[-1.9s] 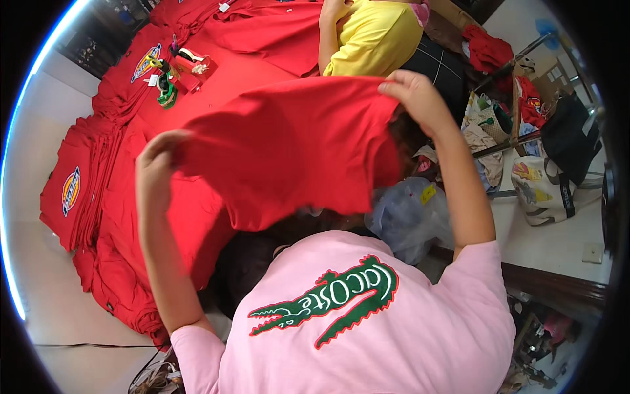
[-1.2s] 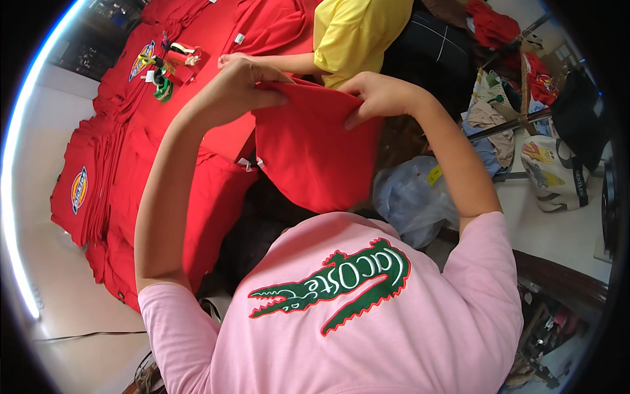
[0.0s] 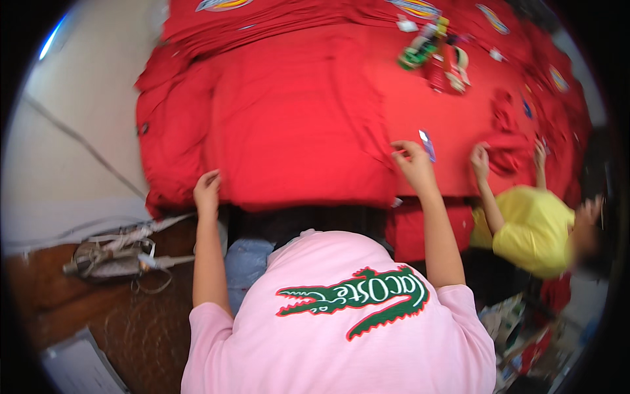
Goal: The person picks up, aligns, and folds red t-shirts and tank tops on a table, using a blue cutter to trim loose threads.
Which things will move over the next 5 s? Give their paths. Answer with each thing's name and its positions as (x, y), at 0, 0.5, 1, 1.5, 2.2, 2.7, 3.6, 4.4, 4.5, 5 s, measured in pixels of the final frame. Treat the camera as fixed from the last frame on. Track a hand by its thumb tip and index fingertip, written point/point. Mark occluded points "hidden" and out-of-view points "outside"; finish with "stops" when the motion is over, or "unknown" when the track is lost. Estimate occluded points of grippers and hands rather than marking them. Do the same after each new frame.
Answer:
red tank top: (300, 123) (297, 124) (313, 131) (315, 135) (309, 139) (311, 142) (310, 161) (320, 171) (318, 173) (311, 169)
left hand: (218, 177)/(217, 171) (232, 149)/(222, 146) (240, 140)/(236, 127) (242, 152)/(237, 153) (271, 155)/(269, 141) (265, 103)/(263, 84) (262, 180)/(266, 175) (267, 187)/(261, 162) (253, 189)/(246, 166) (253, 177)/(241, 168)
right hand: (395, 153)/(395, 145) (403, 104)/(403, 103) (396, 147)/(400, 139) (397, 163)/(393, 156) (368, 135)/(369, 120) (365, 91)/(367, 71) (387, 147)/(377, 132) (420, 165)/(422, 156) (425, 168)/(426, 159) (378, 171)/(380, 163)

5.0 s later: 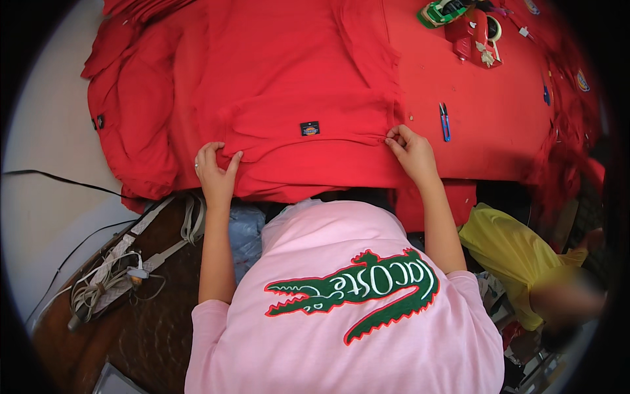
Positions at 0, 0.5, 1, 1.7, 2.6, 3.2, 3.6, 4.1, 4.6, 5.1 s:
red tank top: (310, 143) (302, 118) (321, 124) (319, 126) (295, 75) (312, 60) (310, 61) (314, 49) (310, 54) (355, 54)
left hand: (237, 154)/(222, 144) (195, 100)/(198, 99) (222, 174)/(216, 164) (227, 175)/(218, 168) (108, 16)/(113, 14) (279, 124)/(276, 107) (308, 156)/(312, 153) (219, 87)/(215, 80) (207, 18)/(209, 21) unknown
right hand: (390, 145)/(393, 135) (412, 65)/(408, 61) (408, 137)/(414, 128) (424, 159)/(426, 154) outside (401, 131)/(402, 117) (402, 122)/(403, 111) (428, 62)/(426, 55) (391, 7)/(387, 10) (561, 178)/(554, 164)

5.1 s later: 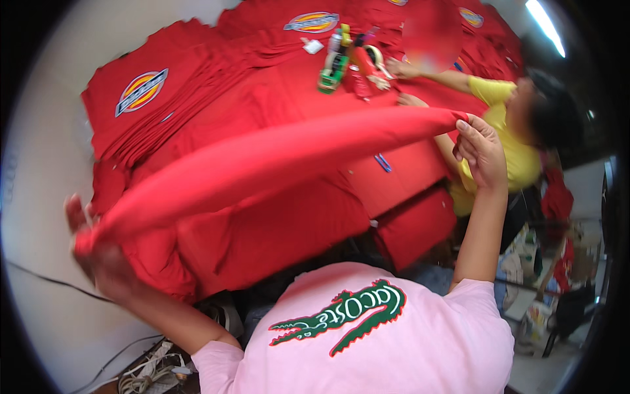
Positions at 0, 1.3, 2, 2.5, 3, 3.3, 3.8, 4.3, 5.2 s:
red tank top: (271, 158) (470, 226) (408, 232) stops
red tank top: (276, 222) (276, 222) (276, 222) (248, 202) (235, 198) (268, 206) (271, 188) (265, 183) (282, 217)
left hand: (84, 248)/(78, 226) (491, 186)/(485, 189) (315, 282)/(315, 277) (210, 266)/(208, 265) (216, 271)/(208, 273) (226, 297)/(220, 295) (255, 232)/(236, 214) (215, 194)/(204, 189) (244, 274)/(236, 263)
right hand: (464, 122)/(453, 119) (517, 268)/(521, 266) (398, 251)/(398, 246) (346, 169)/(351, 160) (358, 167)/(363, 161) (381, 180)/(381, 178) (346, 169)/(356, 170) (318, 122)/(323, 120) (366, 199)/(356, 189)

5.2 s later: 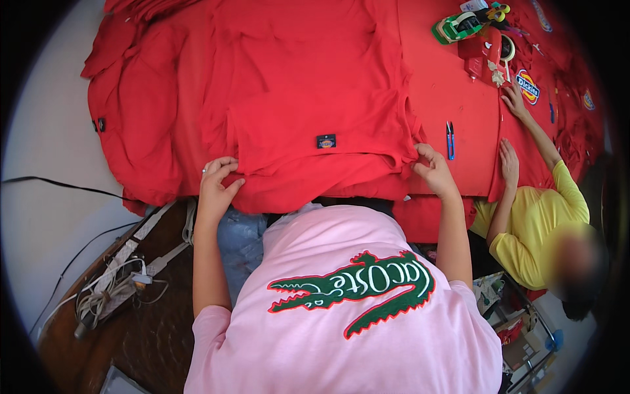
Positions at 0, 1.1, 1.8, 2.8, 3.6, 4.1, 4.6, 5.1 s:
red tank top: (323, 148) (309, 153) (296, 142) (321, 140) (334, 135) (318, 131) outside (310, 104)
blue thread cutter: (450, 141) (460, 146) (321, 170) (342, 151) (415, 127) (426, 155) (435, 130) (443, 104)
left hand: (240, 183)/(237, 167) (230, 248)/(241, 228) (288, 157)/(289, 144) (310, 147)/(307, 137) (311, 150)/(314, 142) (292, 150)/(294, 122) unknown
right hand: (413, 167)/(409, 151) (460, 148)/(457, 142) (318, 157)/(308, 143) (327, 147)/(325, 149) (409, 125)/(391, 124) (411, 150)/(417, 150) unknown

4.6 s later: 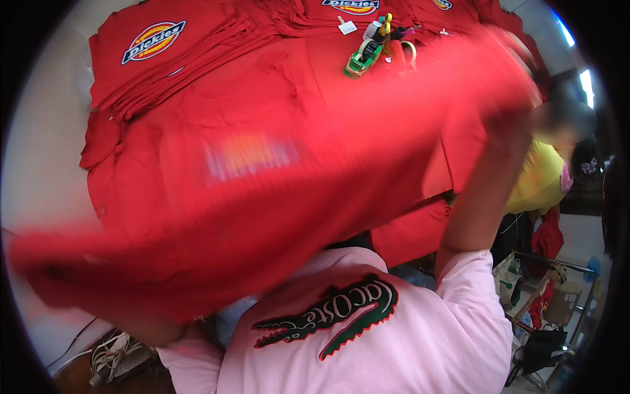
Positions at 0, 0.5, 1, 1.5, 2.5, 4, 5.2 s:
red tank top: (276, 197) (265, 167) (258, 184) (265, 174) (259, 147) (252, 151) (238, 159)
blue thread cutter: (367, 148) (365, 125) (379, 157) (397, 105) (390, 156) (295, 168) (384, 154)
left hand: (40, 231)/(29, 191) (186, 204)/(184, 196) (186, 234)/(192, 230) (171, 193)/(173, 190) (186, 224)/(178, 212) (285, 179)/(261, 162) (198, 222)/(199, 214)
right hand: (482, 48)/(466, 29) (353, 125)/(353, 127) (366, 161)/(369, 160) (380, 107)/(387, 113) (352, 164)/(352, 162) (290, 176)/(296, 177) (377, 159)/(386, 141)

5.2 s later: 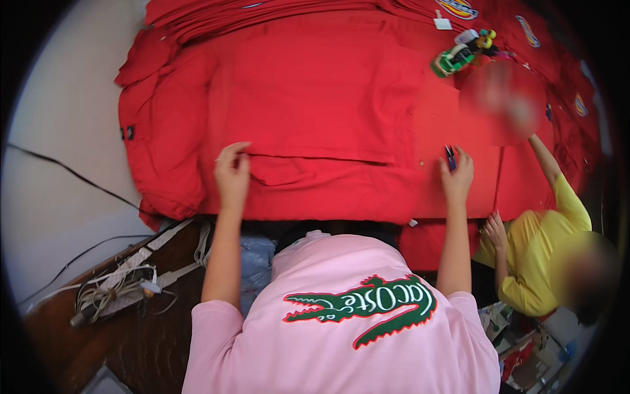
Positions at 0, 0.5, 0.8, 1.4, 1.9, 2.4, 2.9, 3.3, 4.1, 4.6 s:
red tank top: (310, 103) (337, 95) (347, 119) (343, 121) (353, 103) (358, 96) (341, 113) (340, 122) (346, 119) (348, 116)
left hand: (243, 155)/(247, 146) (236, 138)/(238, 124) (198, 148)/(200, 136) (300, 138)/(296, 114) (284, 130)/(282, 121) (290, 130)/(287, 128) (287, 205)/(287, 197) (280, 210)/(279, 197) (280, 191)/(269, 162) (319, 164)/(316, 163)
right hand: (442, 160)/(457, 147) (413, 120)/(406, 110) (451, 146)/(453, 134) (363, 152)/(370, 126) (386, 148)/(387, 134) (380, 138)/(377, 131) (378, 167)/(370, 153) (378, 209)/(379, 205) (382, 196)/(386, 176) (330, 180)/(339, 135)

